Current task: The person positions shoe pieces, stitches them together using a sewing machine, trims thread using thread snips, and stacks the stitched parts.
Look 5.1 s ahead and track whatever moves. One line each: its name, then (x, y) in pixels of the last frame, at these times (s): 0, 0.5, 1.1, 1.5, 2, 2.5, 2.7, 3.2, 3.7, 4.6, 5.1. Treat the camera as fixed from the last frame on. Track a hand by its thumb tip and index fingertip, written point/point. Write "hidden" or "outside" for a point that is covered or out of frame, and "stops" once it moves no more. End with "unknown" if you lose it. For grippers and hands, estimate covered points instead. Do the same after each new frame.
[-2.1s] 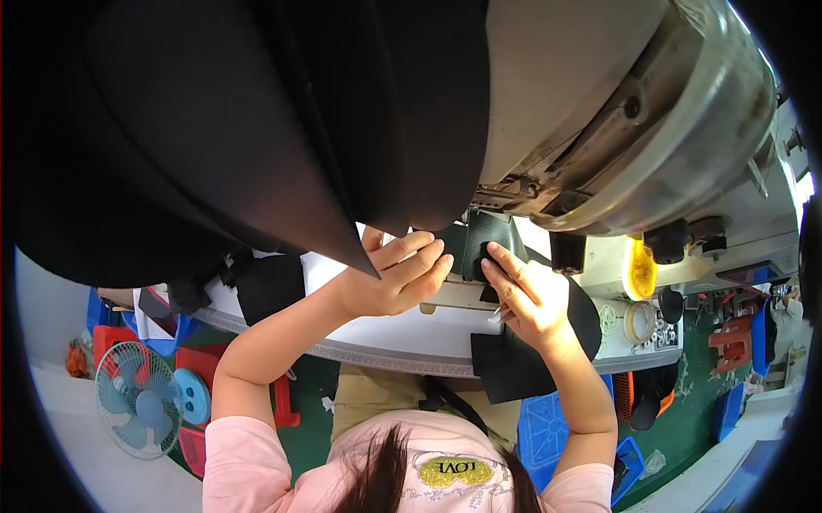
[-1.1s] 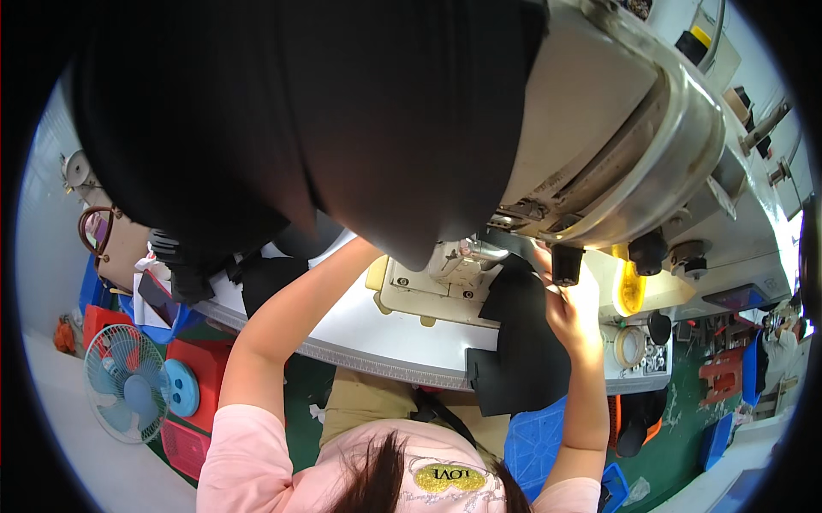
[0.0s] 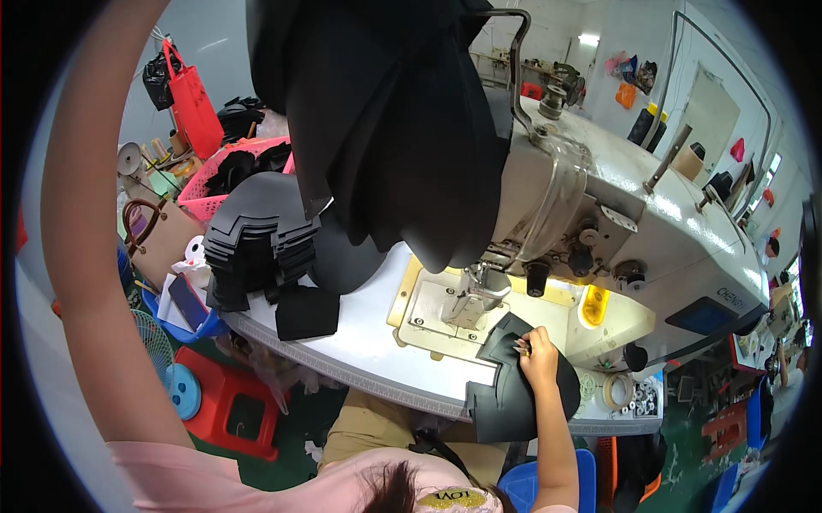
metal thread snips: (523, 346) (521, 348) (539, 362) (543, 361) (547, 359) (542, 363) (541, 366) (539, 367) (529, 376) (535, 338) hidden
small black shoe piece: (307, 313) (307, 313) (307, 313) (307, 313) (307, 313) (307, 313) (307, 313) (316, 314) (449, 369) (425, 321) (440, 312)
large curved black shoe piece: (511, 389) (511, 389) (517, 387) (519, 382) (519, 382) (517, 382) (515, 383) (514, 381) (518, 381) (517, 377) (495, 328)
right hand: (522, 345)/(525, 340) (521, 349)/(525, 343) (538, 360)/(542, 354) (545, 361)/(544, 351) (548, 360)/(548, 346) (541, 360)/(543, 353) (538, 364)/(540, 357) (538, 366)/(539, 357) (528, 374)/(530, 364) (520, 334)/(521, 319) (503, 310)/(509, 300)

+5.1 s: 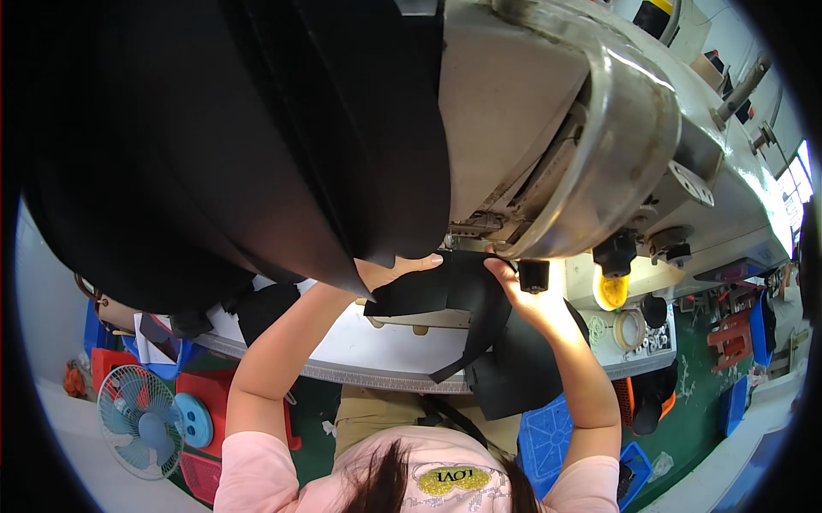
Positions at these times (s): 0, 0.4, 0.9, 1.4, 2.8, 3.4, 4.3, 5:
metal thread snips: hidden hidden hidden hidden (477, 333) (479, 282) (478, 284) (478, 321)
small black shoe piece: (408, 291) (416, 285) (416, 285) (414, 286) (443, 272) (434, 277) (423, 283) (431, 276)
large curved black shoe piece: (482, 294) (482, 283) (485, 283) (487, 283) (479, 261) (465, 253) (465, 287) (469, 271)
left hand: (440, 262)/(430, 223) (434, 264)/(426, 220) (429, 270)/(421, 228) (428, 271)/(417, 234) (425, 296)/(432, 290) (418, 252)/(431, 248) (399, 256)/(406, 242) (416, 262)/(421, 237)
right hand: (488, 266)/(493, 252) (492, 261)/(499, 248) (501, 261)/(510, 249) (523, 252)/(503, 244) (485, 295)/(473, 289) (497, 268)/(476, 246) (482, 270)/(472, 259) (485, 296)/(472, 265)

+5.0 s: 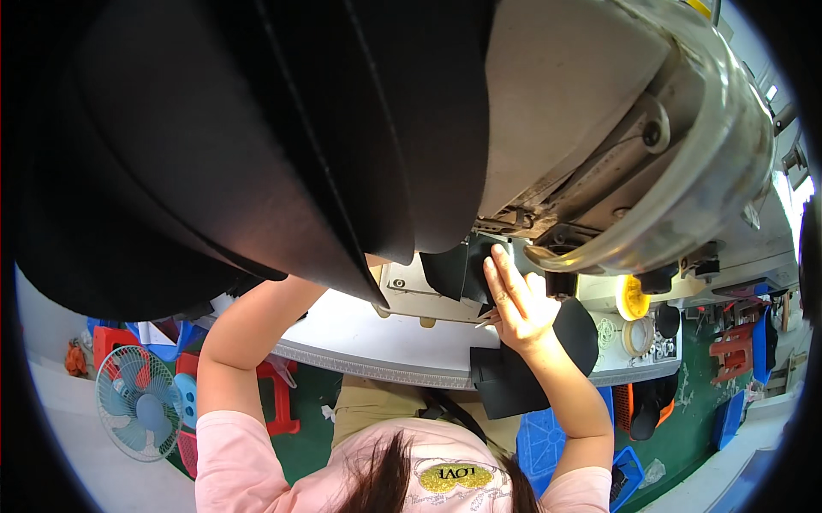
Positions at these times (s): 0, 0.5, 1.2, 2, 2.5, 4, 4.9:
metal thread snips: (489, 318) (489, 319) (490, 326) (496, 318) (522, 259) (542, 285) hidden
small black shoe piece: (444, 269) (445, 268) (450, 264) (458, 256) hidden hidden hidden
large curved black shoe piece: (483, 265) (480, 264) (487, 255) (487, 250) (488, 237) hidden hidden
large curved black shoe piece: (516, 374) (516, 374) (516, 374) (516, 374) (516, 374) (531, 358) (519, 350)
left hand: (428, 253)/(434, 227) (425, 266)/(432, 232) (440, 258)/(440, 217) (436, 274)/(445, 268) (428, 228)/(439, 215) unknown
right hand: (498, 292)/(487, 260) (496, 287)/(485, 260) (495, 307)/(482, 273) (497, 294)/(481, 265) (517, 255)/(520, 240) (525, 303)/(544, 286) (516, 256)/(516, 250)

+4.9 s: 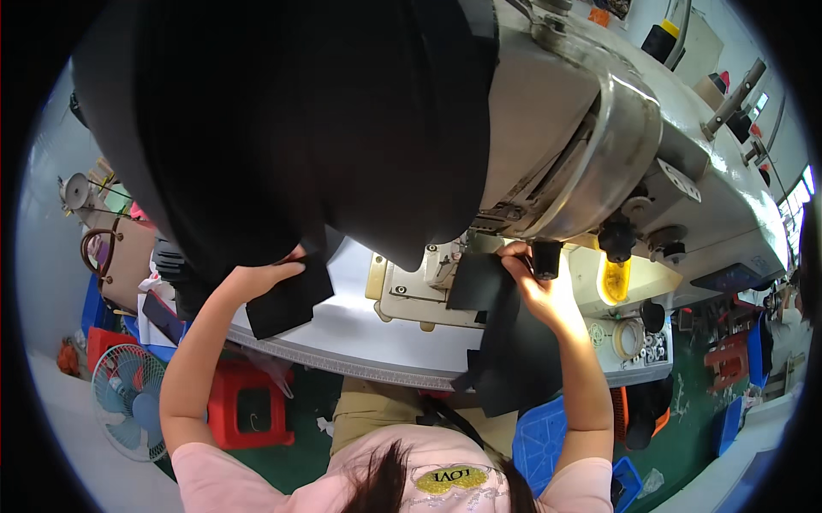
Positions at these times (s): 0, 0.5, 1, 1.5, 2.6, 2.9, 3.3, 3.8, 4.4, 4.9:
metal thread snips: hidden hidden hidden (485, 319) (491, 286) (496, 315) (478, 320) (489, 284) (486, 316) (484, 315)
small black shoe piece: (289, 299) (427, 282) (428, 280) (444, 271) (465, 249) (459, 256) (453, 264) (445, 274) stops
large curved black shoe piece: (514, 327) (492, 282) (490, 285) (484, 260) (480, 242) (486, 267) (482, 285) (479, 287) (479, 269) (479, 265)
left hand: (304, 273)/(306, 265) (456, 243)/(442, 218) (438, 263)/(430, 230) (446, 283)/(441, 243) (445, 259)/(452, 252) (431, 256)/(443, 251) (418, 263)/(430, 253) (424, 239)/(423, 217) (423, 232)/(421, 210) (418, 229)/(416, 206)
right hand: (509, 263)/(509, 257) (504, 260)/(508, 247) (515, 273)/(511, 258) (461, 307)/(475, 269) (504, 273)/(484, 247) (496, 287)/(482, 273) (476, 313)/(464, 280) (479, 271)/(477, 252) (493, 292)/(480, 263) (484, 298)/(476, 259)

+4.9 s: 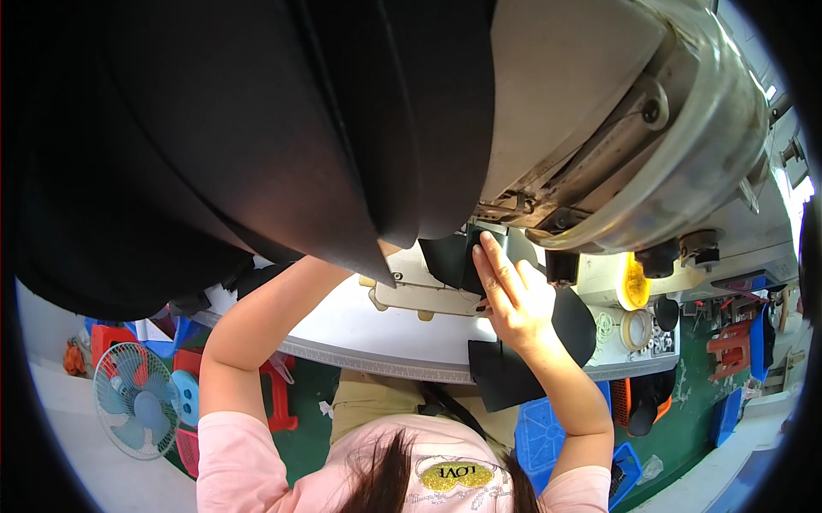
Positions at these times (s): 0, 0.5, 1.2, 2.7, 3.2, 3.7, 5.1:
metal thread snips: (485, 309) (489, 324) (504, 299) (526, 284) (518, 290) (555, 324) (526, 250)
small black shoe piece: (443, 259) (444, 255) (463, 242) hidden hidden hidden hidden
small black shoe piece: (265, 290) (265, 290) (265, 290) (265, 290) (265, 290) (265, 290) (392, 297)
large curved black shoe piece: (512, 371) (512, 371) (512, 371) (512, 371) (512, 371) (533, 355) (485, 272)
left hand: (413, 211)/(410, 186) (424, 239)/(425, 212) (435, 251)/(451, 242) unknown
right hand: (486, 289)/(476, 248) (489, 299)/(480, 269) (499, 269)/(483, 245) (515, 289)/(521, 275) (517, 290)/(519, 282) (556, 311)/(556, 303) (494, 235)/(497, 226)

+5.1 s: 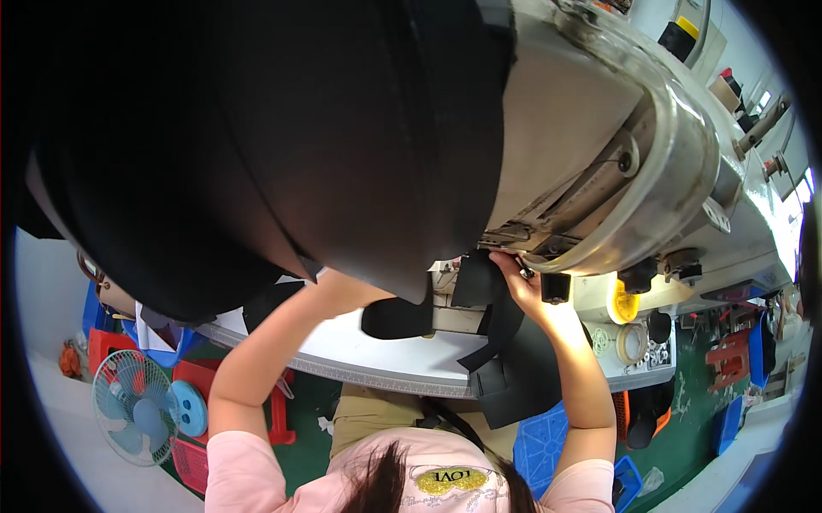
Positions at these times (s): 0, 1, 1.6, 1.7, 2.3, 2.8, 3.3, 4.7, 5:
metal thread snips: (524, 269) hidden (486, 322) (491, 329) (494, 333) (512, 288) hidden (487, 322) (488, 322)
small black shoe piece: (398, 313) (428, 289) (448, 283) (446, 278) (457, 271) (464, 254) hidden (441, 279) (441, 278)
large curved black shoe piece: (487, 290) (491, 284) (484, 270) (486, 268) (492, 263) (484, 254) (498, 281) (481, 279) (480, 277)
left hand: (410, 290)/(408, 271) (444, 251)/(439, 222) (441, 294)/(443, 268) (442, 293)/(447, 279) (436, 290)/(449, 284) (446, 262)/(458, 247) (423, 270)/(447, 256) (408, 238)/(402, 214) (409, 235)/(402, 210)
right hand: (495, 256)/(497, 247) (496, 262)/(498, 240) (481, 290)/(479, 269) (486, 293)/(482, 277) (493, 299)/(483, 276) (511, 270)/(497, 253) (464, 321)/(454, 295) (500, 304)/(486, 265) (501, 303)/(485, 265)

